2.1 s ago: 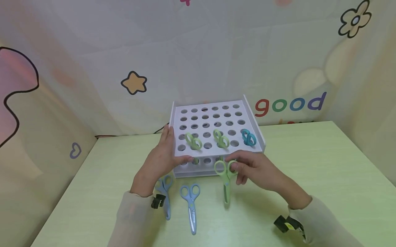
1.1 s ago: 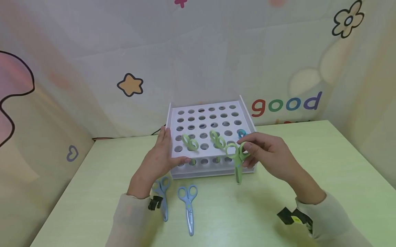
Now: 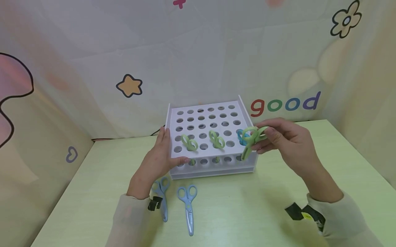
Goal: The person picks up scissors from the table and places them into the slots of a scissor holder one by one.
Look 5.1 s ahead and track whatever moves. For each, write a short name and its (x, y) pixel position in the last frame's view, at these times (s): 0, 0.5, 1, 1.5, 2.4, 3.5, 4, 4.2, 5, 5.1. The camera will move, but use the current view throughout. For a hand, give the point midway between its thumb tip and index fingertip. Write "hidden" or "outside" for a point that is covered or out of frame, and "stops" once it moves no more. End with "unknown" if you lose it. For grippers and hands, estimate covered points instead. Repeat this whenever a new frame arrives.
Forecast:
light green scissors: (251, 141) (256, 131) (257, 123) (257, 121) (252, 124) (241, 126) stops
right hand: (258, 129) (264, 124) (266, 121) (265, 119) (258, 120) (248, 124) (245, 124) (244, 125) (244, 121) (244, 121)

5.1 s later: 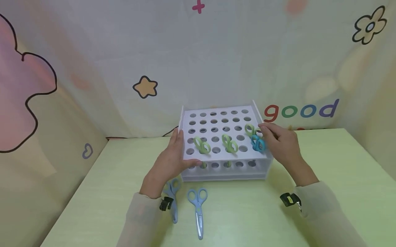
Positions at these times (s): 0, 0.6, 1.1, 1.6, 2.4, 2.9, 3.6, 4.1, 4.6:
right hand: (258, 126) (276, 121) (263, 124) (234, 146) (214, 163) (208, 173) (200, 185) (198, 194) (202, 196)

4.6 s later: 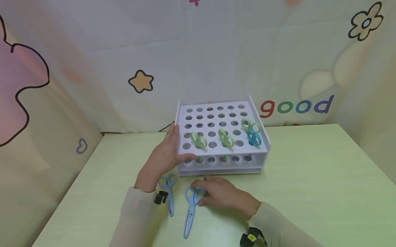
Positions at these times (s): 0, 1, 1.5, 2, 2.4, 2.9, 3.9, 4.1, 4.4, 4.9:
light blue scissors: (192, 207) (194, 205) (199, 189) (211, 172) (221, 147) (224, 120) (227, 118) (225, 120) (226, 122) (224, 125)
right hand: (198, 191) (203, 191) (200, 172) (210, 155) (224, 135) (232, 109) (233, 110) (231, 114) (231, 116) (229, 121)

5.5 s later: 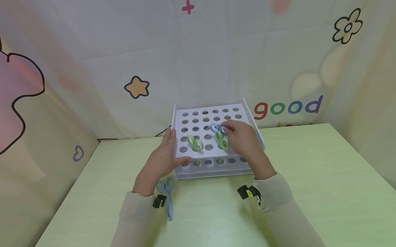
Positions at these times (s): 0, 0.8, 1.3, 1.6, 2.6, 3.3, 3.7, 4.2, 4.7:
right hand: (224, 127) (225, 127) (225, 128) (227, 123) (207, 136) (203, 146) (219, 139) (246, 137) (247, 138)

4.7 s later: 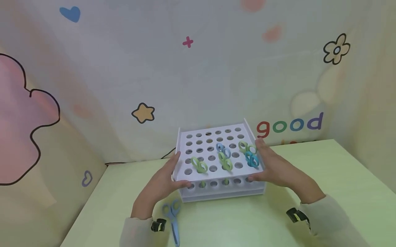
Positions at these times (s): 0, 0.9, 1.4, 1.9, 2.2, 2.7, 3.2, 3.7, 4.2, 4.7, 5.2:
light blue scissors: (173, 220) (173, 220) (173, 217) (173, 218) (178, 215) (177, 208) (176, 202) (171, 194) (168, 188) (165, 188) (162, 183)
left hand: (188, 164) (168, 200) (169, 205) (171, 205) (173, 206) (172, 203) (173, 195) (169, 183) (167, 177) (165, 174) (162, 171)

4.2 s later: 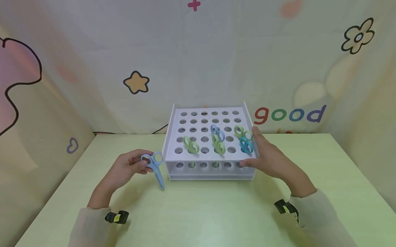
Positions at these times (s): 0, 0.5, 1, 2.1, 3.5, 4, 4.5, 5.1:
light blue scissors: (155, 168) (152, 168) (149, 163) (150, 162) (171, 140) (178, 116) (180, 119) (182, 124)
left hand: (157, 156) (154, 153) (151, 150) (153, 147) (168, 126) (173, 106) (175, 109) (180, 113)

